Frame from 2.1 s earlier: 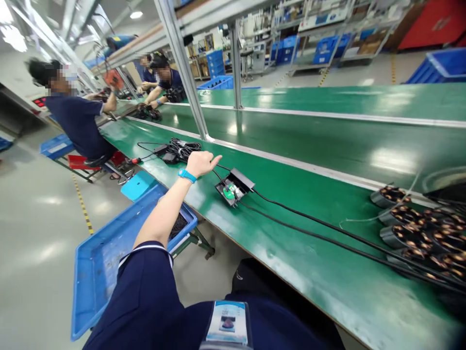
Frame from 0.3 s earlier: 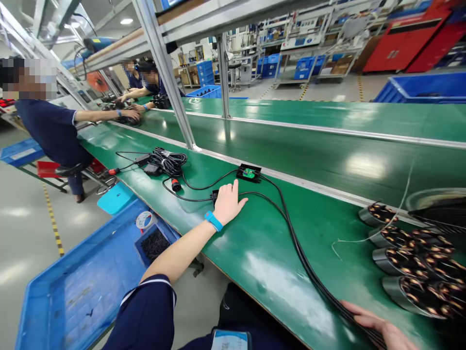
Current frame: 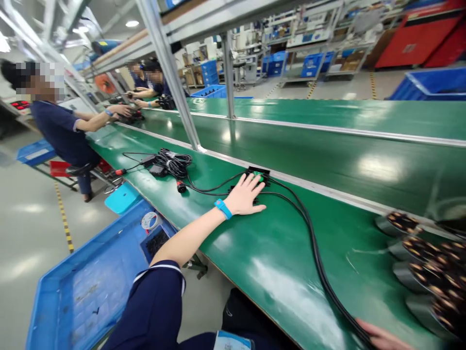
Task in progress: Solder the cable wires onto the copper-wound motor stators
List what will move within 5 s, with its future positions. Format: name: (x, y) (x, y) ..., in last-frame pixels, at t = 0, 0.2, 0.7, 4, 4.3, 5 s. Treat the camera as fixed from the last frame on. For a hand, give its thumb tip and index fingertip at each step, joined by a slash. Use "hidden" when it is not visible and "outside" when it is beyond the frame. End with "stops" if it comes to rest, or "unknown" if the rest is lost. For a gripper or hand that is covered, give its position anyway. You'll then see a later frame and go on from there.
round black motor cap with cable wires: hidden hidden hidden (337, 248) (332, 251) (372, 259)
black control box with cable: (246, 194) (236, 191) (197, 177) (213, 181) stops
black control box with cable: (258, 176) (246, 176) (202, 164) (233, 175) stops
left hand: (267, 208)/(268, 185) (256, 200)/(254, 182) (213, 179)/(208, 168) (371, 260)/(369, 252) (370, 252)/(356, 249) (428, 272)/(427, 264)

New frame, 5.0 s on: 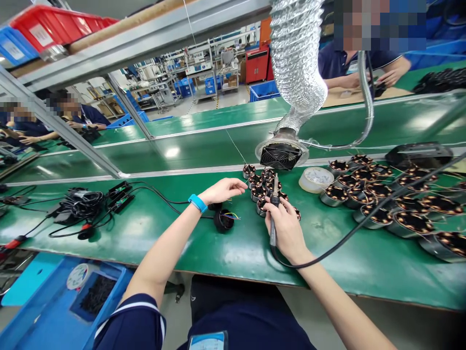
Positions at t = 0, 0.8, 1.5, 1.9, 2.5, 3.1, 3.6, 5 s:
soldering iron: (274, 216) (275, 230) (280, 237) (280, 232) (272, 227) (260, 213) (257, 206) (238, 209)
copper-wound motor stator: (264, 206) (259, 221) (260, 226) (259, 226) (256, 223) (241, 214) stops
round black motor cap with cable wires: (215, 205) (215, 205) (215, 205) (215, 205) (215, 204) (216, 220) (220, 219) (213, 221)
left hand: (244, 193)/(247, 189) (223, 206)/(231, 210) (256, 226)/(254, 228) (257, 222)/(253, 226) (223, 204)/(224, 204) (231, 213)/(232, 211) (235, 208)/(236, 208) (231, 210)/(227, 216)
right hand: (269, 212)/(261, 207) (263, 228)/(258, 223) (259, 235)/(264, 228) (258, 234)/(266, 227) (255, 228)/(259, 221) (243, 216)/(245, 205) (236, 203)/(245, 195) (232, 211)/(224, 209)

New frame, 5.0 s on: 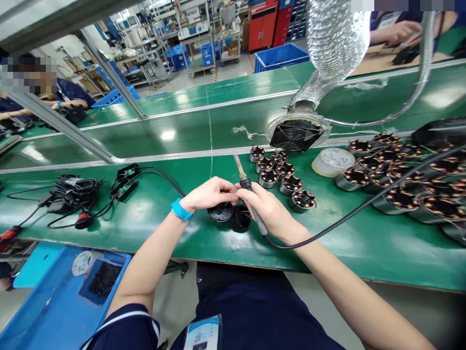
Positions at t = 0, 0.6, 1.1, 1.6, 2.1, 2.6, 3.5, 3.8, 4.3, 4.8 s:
soldering iron: (250, 197) (272, 194) (262, 190) (285, 195) (291, 205) (289, 204) (291, 204) (289, 204) (293, 204) (290, 201)
round black motor cap with cable wires: (221, 210) (222, 208) (222, 204) stops
left hand: (242, 198)/(237, 205) (242, 197)/(240, 201) (240, 192)/(238, 199) (237, 189)/(235, 195) stops
right hand: (243, 200)/(233, 197) (249, 194)/(253, 183) (247, 192)/(244, 187) (270, 186)/(268, 170) (273, 191)/(260, 190) (268, 190)/(256, 191) (270, 190)/(257, 191) (268, 190)/(255, 191) (273, 189)/(260, 188) (273, 186)/(264, 178)

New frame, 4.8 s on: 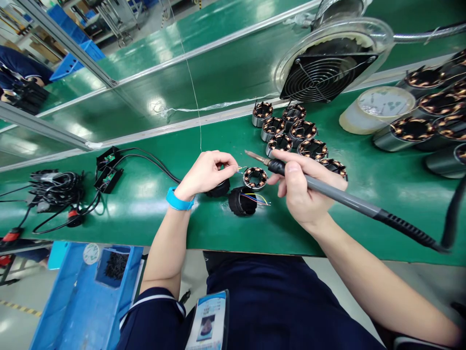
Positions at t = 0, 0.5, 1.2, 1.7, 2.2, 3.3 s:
soldering iron: (317, 185) (293, 180) (263, 179) (264, 181) (329, 198) (322, 212)
round black motor cap with cable wires: (217, 188) (217, 187) (219, 194) (217, 195) (215, 198) (218, 200)
left hand: (234, 169)/(238, 174) (234, 168)/(237, 175) (239, 174)/(237, 182) (238, 177)/(238, 181) (239, 181)/(235, 189) (243, 181)/(237, 190)
right hand: (289, 162)/(275, 151) (271, 163)/(261, 148) (248, 173)/(235, 153) (249, 177)/(234, 160) (287, 177)/(274, 175) (280, 190)/(267, 191)

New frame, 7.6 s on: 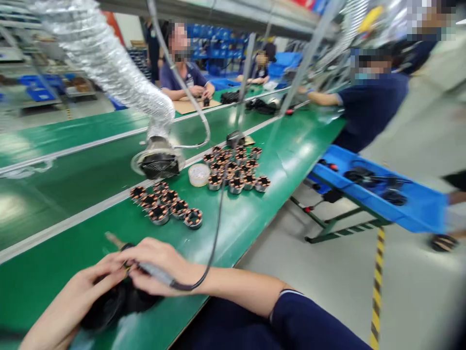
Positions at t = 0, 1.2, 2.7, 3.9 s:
soldering iron: (149, 268) (194, 270) (188, 269) (161, 248)
copper-wound motor stator: (130, 262) (144, 262) stops
right hand: (135, 273)/(117, 259) (173, 265)/(166, 269) (165, 259)/(155, 255) (148, 270)/(133, 252)

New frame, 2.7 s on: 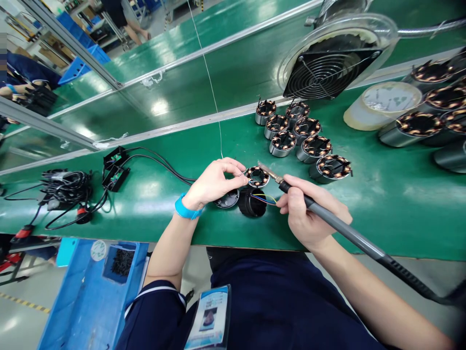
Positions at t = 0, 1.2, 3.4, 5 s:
soldering iron: (326, 216) (277, 175) (265, 172) (267, 175)
right hand: (289, 187)/(283, 178) (256, 186)/(249, 163) (260, 179)/(253, 156) (264, 178)/(254, 157)

